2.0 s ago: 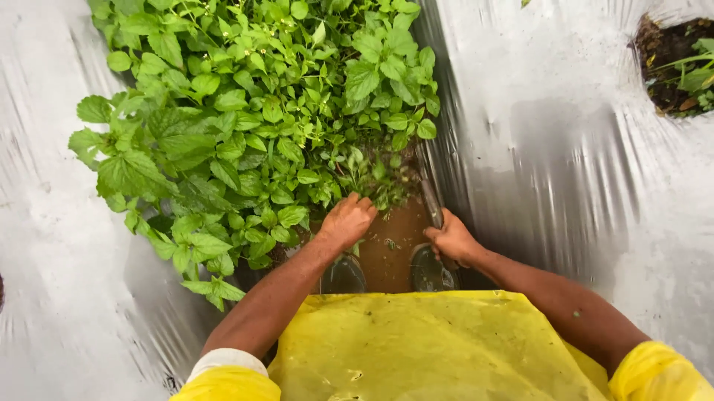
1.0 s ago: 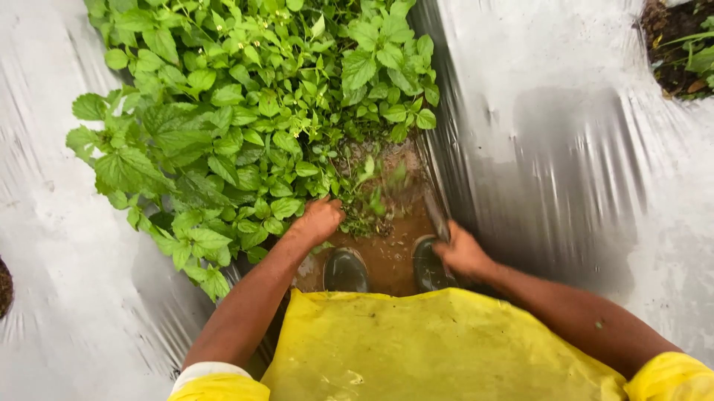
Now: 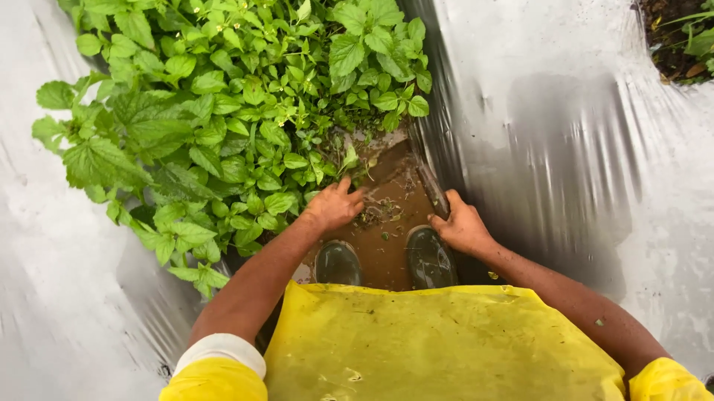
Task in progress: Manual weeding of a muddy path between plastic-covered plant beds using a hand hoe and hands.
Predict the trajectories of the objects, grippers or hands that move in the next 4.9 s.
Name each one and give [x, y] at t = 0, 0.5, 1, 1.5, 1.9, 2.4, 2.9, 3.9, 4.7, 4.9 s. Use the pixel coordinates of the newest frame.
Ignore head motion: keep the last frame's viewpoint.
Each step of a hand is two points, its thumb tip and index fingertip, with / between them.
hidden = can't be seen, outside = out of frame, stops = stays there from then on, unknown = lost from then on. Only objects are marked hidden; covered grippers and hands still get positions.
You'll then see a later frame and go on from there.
hand hoe with wooden handle: [423, 170] [437, 147] [388, 126] [401, 158] [379, 155] [371, 167] [393, 166] [383, 169] [359, 198] [391, 156]
bunch of loose green weeds: [374, 207] [362, 194] [347, 202] [337, 200] [322, 221] [327, 219] [329, 215] [327, 216] [325, 227] [327, 229]
left hand: [348, 209]/[355, 208] [383, 216]/[409, 214] [334, 195]/[336, 195] [328, 211]/[323, 202] [301, 229]/[309, 217] [315, 224]/[342, 194] [312, 211]/[314, 215] [314, 225]/[317, 226] [309, 233]/[310, 236] [310, 235]/[311, 238]
right hand: [434, 216]/[441, 208] [435, 197]/[442, 191] [383, 175]/[392, 168] [388, 203]/[397, 197] [377, 198]/[385, 193] [377, 213]/[381, 206] [390, 209]/[398, 203] [390, 212]/[398, 195] [384, 239]/[388, 229] [392, 211]/[396, 200]

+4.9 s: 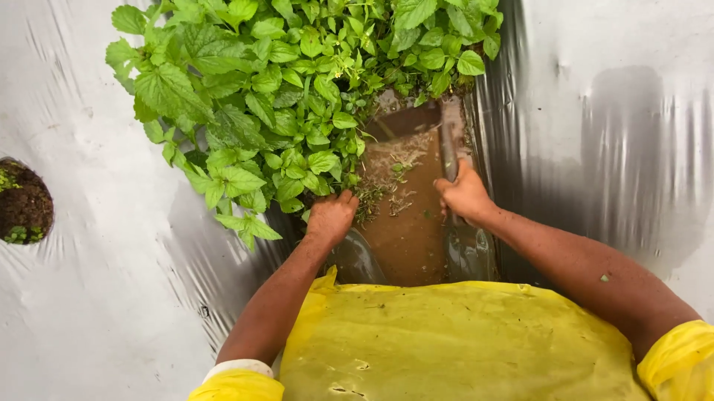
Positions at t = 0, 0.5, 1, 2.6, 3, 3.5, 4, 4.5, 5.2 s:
hand hoe with wooden handle: [444, 128] [450, 150] [447, 155] [391, 147] [438, 132] [459, 130] [462, 128] [471, 130] [418, 76]
bunch of loose green weeds: [365, 200] [368, 199] [370, 201] [340, 221] [348, 216] [374, 195] [363, 217] [370, 203] [370, 203]
left hand: [348, 205]/[348, 208] [350, 207]/[350, 210] [353, 210]/[354, 212] [314, 213]/[321, 206] [319, 216]/[330, 203] [367, 161]/[376, 157] [350, 224]/[348, 213] [408, 196]/[429, 189] [333, 201]/[337, 187]
right hand: [437, 187]/[443, 176] [456, 198]/[460, 187] [460, 203]/[464, 195] [405, 197]/[409, 188] [436, 184]/[442, 178] [447, 179]/[454, 176] [451, 179]/[458, 177] [457, 182]/[464, 179] [402, 138]/[410, 134]

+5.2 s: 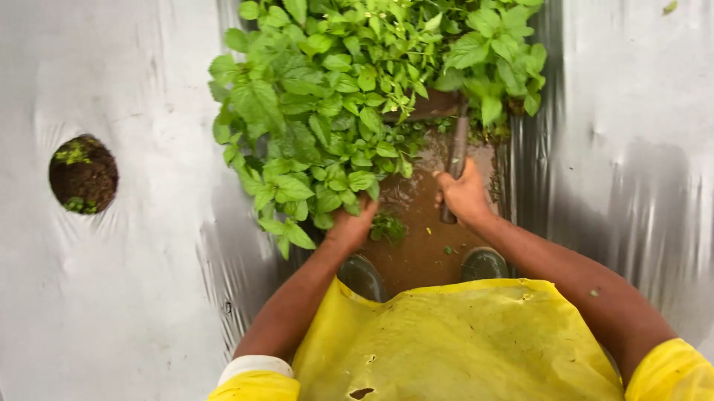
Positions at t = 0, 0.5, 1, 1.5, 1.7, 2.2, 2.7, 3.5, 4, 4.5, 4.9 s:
hand hoe with wooden handle: [462, 121] [424, 126] [428, 127] [404, 171] [427, 134] [403, 141] [392, 164] [391, 171] [407, 134] [383, 160] [383, 164]
bunch of loose green weeds: [386, 227] [363, 209] [358, 213] [354, 228] [354, 230] [351, 228] [353, 226] [362, 219] [350, 219] stops
left hand: [357, 223]/[363, 211] [345, 209]/[346, 194] [347, 202]/[350, 197] [338, 216]/[344, 215] [333, 214]/[335, 213] [324, 211]/[324, 214] [328, 211]/[328, 221] [346, 209]/[343, 201] [335, 221]/[325, 205] [338, 233]/[337, 223] [335, 226]/[340, 225]
right hand: [438, 174]/[446, 171] [411, 179]/[419, 174] [412, 181]/[418, 178] [414, 211]/[418, 206] [409, 183]/[410, 184] [398, 193]/[402, 187] [394, 208]/[399, 203] [398, 221]/[403, 212] [392, 186]/[398, 181] [383, 205]/[391, 196] [385, 207]/[391, 204]

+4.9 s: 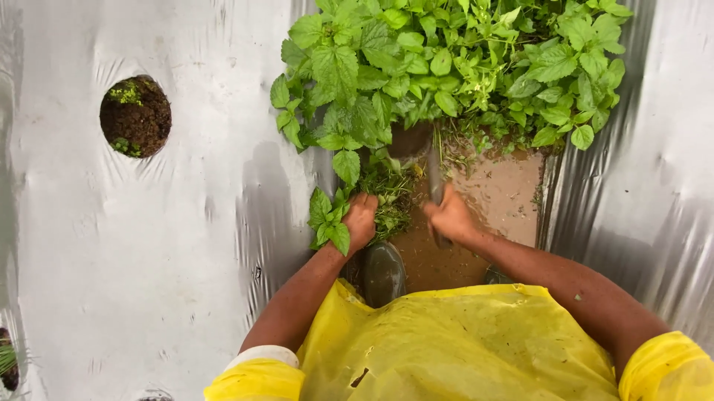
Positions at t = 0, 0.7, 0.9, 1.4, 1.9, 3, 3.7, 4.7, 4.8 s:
hand hoe with wooden handle: [433, 154] [456, 138] [443, 158] [461, 133] [440, 156] [464, 145] [442, 172] [500, 146] [504, 144]
bunch of loose green weeds: [379, 205] [379, 205] [380, 212] [381, 208] [381, 207] [402, 246] [394, 238] [415, 238] [416, 236]
left hand: [365, 209]/[372, 209] [367, 213]/[372, 212] [367, 220]/[373, 215] [367, 221]/[374, 219] [368, 226]/[374, 222] [415, 273]/[420, 277] [392, 259]/[393, 228] [411, 246]/[420, 234] [414, 238]/[423, 226]
right hand: [428, 198]/[433, 196] [433, 196]/[441, 189] [444, 207]/[447, 199] [443, 187]/[449, 182] [432, 207]/[440, 202] [445, 199]/[450, 193] [459, 222]/[461, 214] [485, 197]/[488, 192] [489, 196]/[491, 191]

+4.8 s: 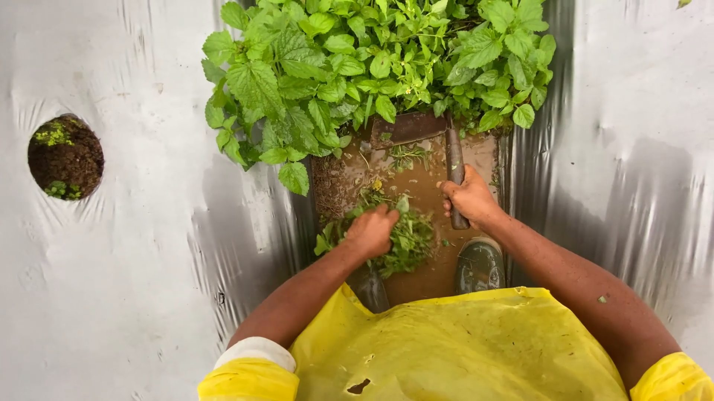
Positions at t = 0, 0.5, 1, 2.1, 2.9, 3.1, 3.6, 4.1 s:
hand hoe with wooden handle: [452, 133] [462, 132] [477, 124] [462, 136] [437, 151] [415, 186] [411, 185] [477, 177]
bunch of loose green weeds: [386, 234] [375, 218] [429, 215] [366, 223] [362, 234] [364, 232] [363, 233] [373, 226]
left hand: [383, 236]/[391, 223] [368, 209]/[375, 195] [408, 212]/[428, 195] [377, 236]/[385, 232] [374, 252]/[385, 239] [374, 253]/[386, 239] [374, 254]/[386, 242] [386, 246]/[417, 221]
right hand: [444, 186]/[447, 180] [454, 184]/[455, 179] [468, 175]/[473, 169] [449, 189]/[454, 184] [430, 202]/[438, 190] [431, 232]/[436, 221] [430, 233]/[436, 222] [500, 226]/[506, 215]

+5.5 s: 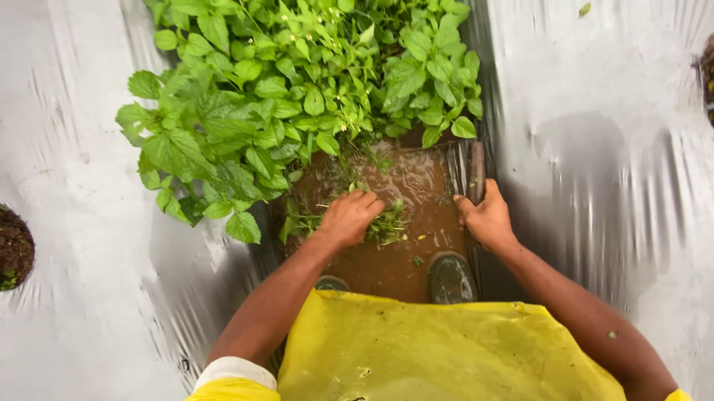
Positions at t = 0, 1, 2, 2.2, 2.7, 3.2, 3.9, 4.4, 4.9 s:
hand hoe with wooden handle: [475, 145] [556, 94] [466, 86] [465, 91] [432, 84] [448, 73] [445, 91] [439, 128] [451, 145]
broad-leaved weed plant: [424, 74] [418, 69] [375, 67] [348, 67] [355, 121] [355, 127] [361, 137] [359, 141] [351, 157]
left hand: [369, 214]/[376, 208] [418, 135]/[462, 116] [380, 128]/[426, 89] [378, 124]/[410, 86] [388, 153]/[388, 127] [368, 175]/[384, 137] [387, 174]/[392, 159] [385, 176]/[388, 173] [371, 191]/[374, 190]
right hand: [461, 196]/[470, 195] [509, 148]/[529, 146] [445, 136]/[455, 131] [445, 140]/[456, 135] [429, 126]/[435, 129] [431, 127]/[436, 128] [434, 141]/[440, 138] [433, 171]/[439, 166] [443, 184]/[450, 182]

